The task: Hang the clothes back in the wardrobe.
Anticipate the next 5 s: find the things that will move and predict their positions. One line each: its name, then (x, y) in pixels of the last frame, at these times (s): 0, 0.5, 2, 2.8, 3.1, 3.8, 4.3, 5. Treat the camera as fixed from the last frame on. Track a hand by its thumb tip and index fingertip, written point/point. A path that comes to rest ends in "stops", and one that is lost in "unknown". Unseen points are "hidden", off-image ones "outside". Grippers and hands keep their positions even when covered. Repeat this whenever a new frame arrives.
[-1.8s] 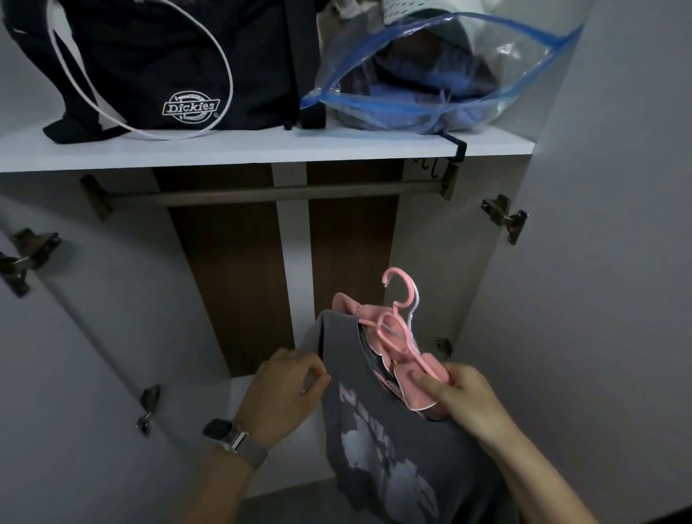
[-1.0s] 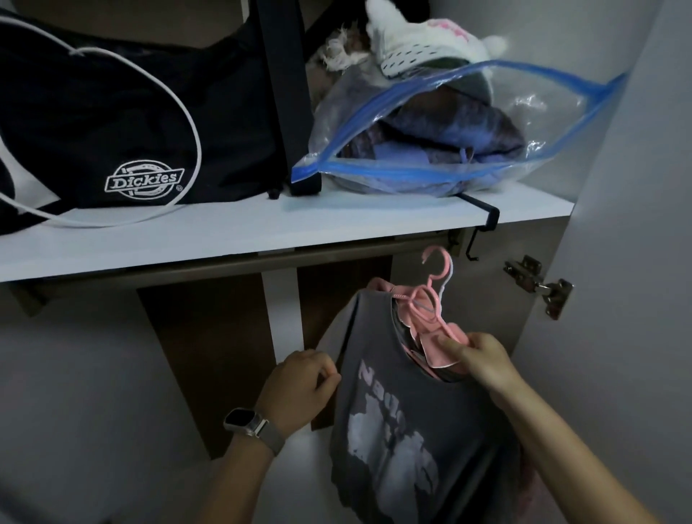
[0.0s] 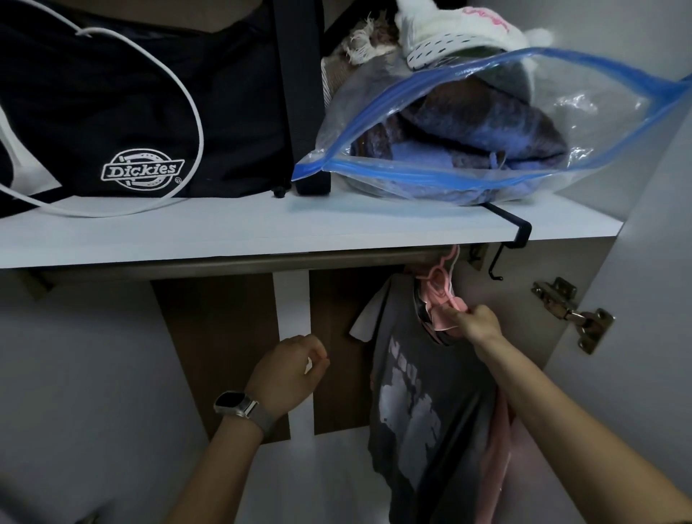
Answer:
left hand: (329, 354)/(328, 352) (325, 356)/(325, 354) (411, 413)/(413, 394) outside unknown
right hand: (441, 307)/(452, 321) (441, 311)/(450, 334) (466, 435)/(469, 391) outside unknown

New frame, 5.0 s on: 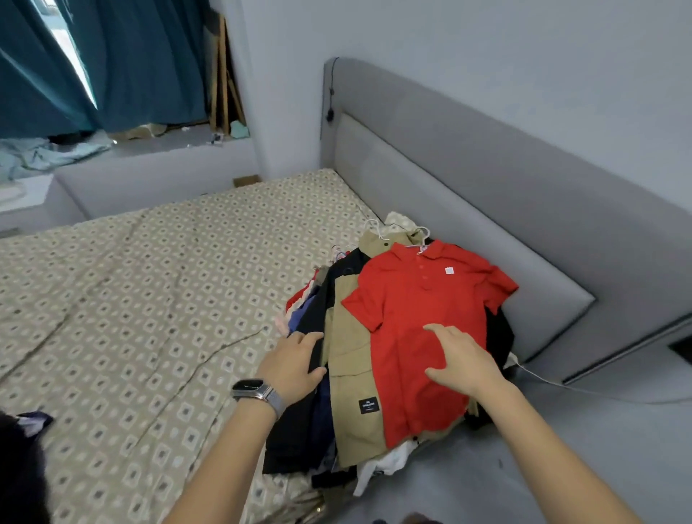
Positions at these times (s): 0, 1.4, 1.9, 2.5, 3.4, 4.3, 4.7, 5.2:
red polo shirt on hanger: (427, 330) (427, 330) (423, 329) (425, 308) (438, 308) (400, 319) (377, 327) (352, 324)
left hand: (327, 361)/(322, 324) (394, 263)/(387, 254) (391, 266)/(382, 260) (383, 269)/(374, 263) (423, 238)/(414, 245) (376, 246)/(363, 253) (349, 255)/(336, 267) (345, 242)/(327, 258)
right hand: (424, 367)/(424, 322) (455, 254)/(448, 247) (438, 253)/(442, 246) (433, 235)/(451, 243) (470, 230)/(477, 232) (441, 235)/(440, 234) (428, 244)/(432, 243) (449, 246)/(447, 226)

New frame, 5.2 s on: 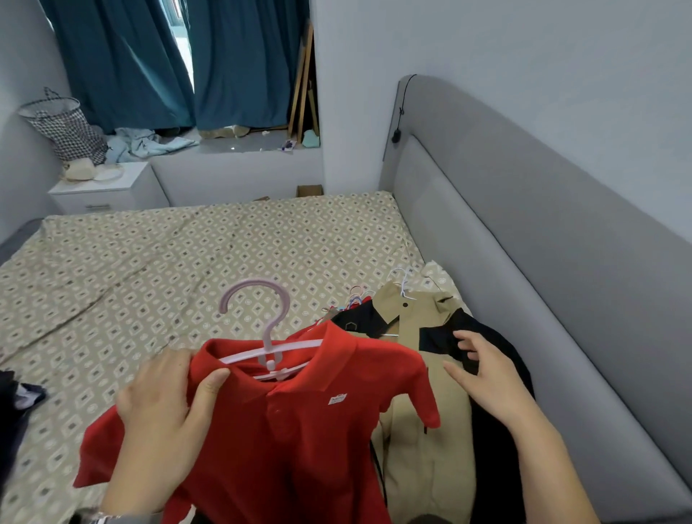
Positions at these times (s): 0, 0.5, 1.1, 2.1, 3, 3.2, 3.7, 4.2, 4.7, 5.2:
red polo shirt on hanger: (281, 432) (346, 384) (375, 352) (359, 367) outside outside hidden hidden hidden hidden
khaki and black jacket on hanger: (427, 416) (427, 416) (427, 392) (424, 386) (307, 423) (215, 484) outside outside hidden hidden
left hand: (220, 367)/(206, 374) (314, 324)/(294, 336) (360, 295)/(336, 307) (336, 326)/(320, 338) outside unknown
right hand: (442, 365)/(451, 332) (473, 348)/(474, 331) (450, 326)/(457, 314) (423, 303)/(435, 310) (245, 405)/(300, 383) outside/(168, 473) unknown

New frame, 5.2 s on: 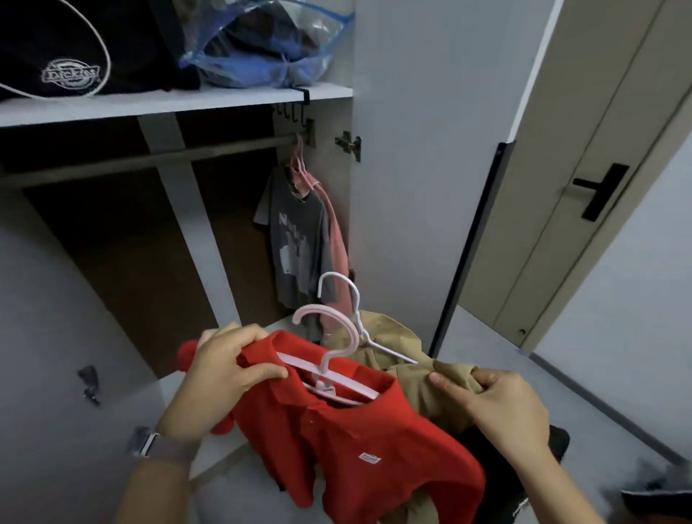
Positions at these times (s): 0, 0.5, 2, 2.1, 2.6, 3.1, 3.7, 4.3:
red polo shirt on hanger: (341, 438) (300, 323) (267, 251) (269, 253) (268, 256) (266, 258) (274, 264) (275, 255)
khaki and black jacket on hanger: (438, 411) (357, 275) (300, 215) (301, 215) (301, 220) (311, 239) stops
left hand: (291, 371)/(283, 343) (270, 270)/(252, 264) (235, 194)/(229, 203) (238, 197)/(232, 205) (236, 199)/(233, 205) (235, 199)/(233, 207) (241, 210)/(237, 210) (219, 217)/(220, 218)
right hand: (430, 370)/(444, 391) (361, 252)/(367, 263) (300, 197)/(301, 208) (301, 199)/(303, 204) (305, 204)/(311, 209) (284, 196)/(283, 210) (282, 216)/(292, 227) (277, 195)/(287, 203)

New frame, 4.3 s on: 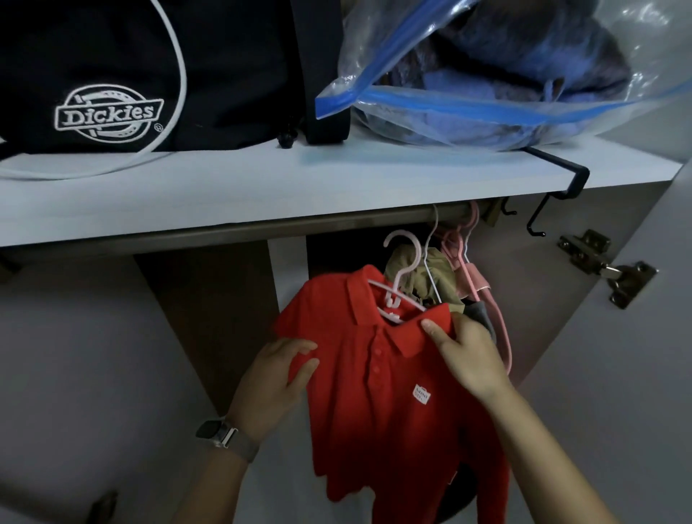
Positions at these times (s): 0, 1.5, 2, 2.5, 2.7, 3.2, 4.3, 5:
red polo shirt on hanger: (389, 400) (401, 348) (396, 345) (396, 345) (396, 345) hidden hidden hidden
left hand: (319, 360)/(320, 344) (288, 371)/(287, 350) (336, 403)/(336, 374) (515, 515)/(515, 484) outside unknown
right hand: (422, 321)/(435, 335) (424, 287)/(438, 279) (418, 363)/(438, 348) outside outside unknown

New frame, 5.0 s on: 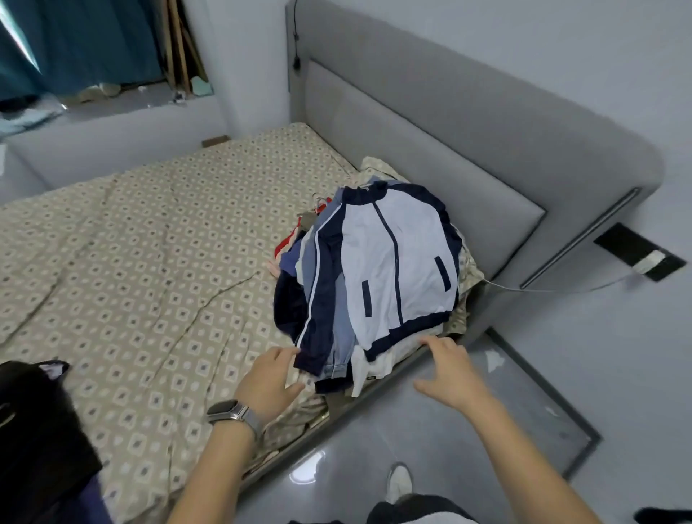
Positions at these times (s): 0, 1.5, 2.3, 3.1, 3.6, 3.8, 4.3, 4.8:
white and navy zip jacket on hanger: (384, 270) (384, 270) (384, 270) (384, 259) (389, 246) (395, 239) (401, 232) (398, 245)
left hand: (305, 376)/(300, 342) (395, 220)/(387, 207) (381, 192)/(365, 185) (384, 200)/(368, 201) (378, 195)/(366, 191) (375, 187)/(355, 188) (383, 167)/(380, 168) (368, 170)/(371, 172)
right hand: (414, 379)/(418, 338) (434, 223)/(431, 204) (405, 187)/(396, 179) (386, 199)/(392, 198) (390, 176)/(406, 185) (394, 168)/(414, 166) (420, 153)/(436, 162) (410, 140)/(396, 136)

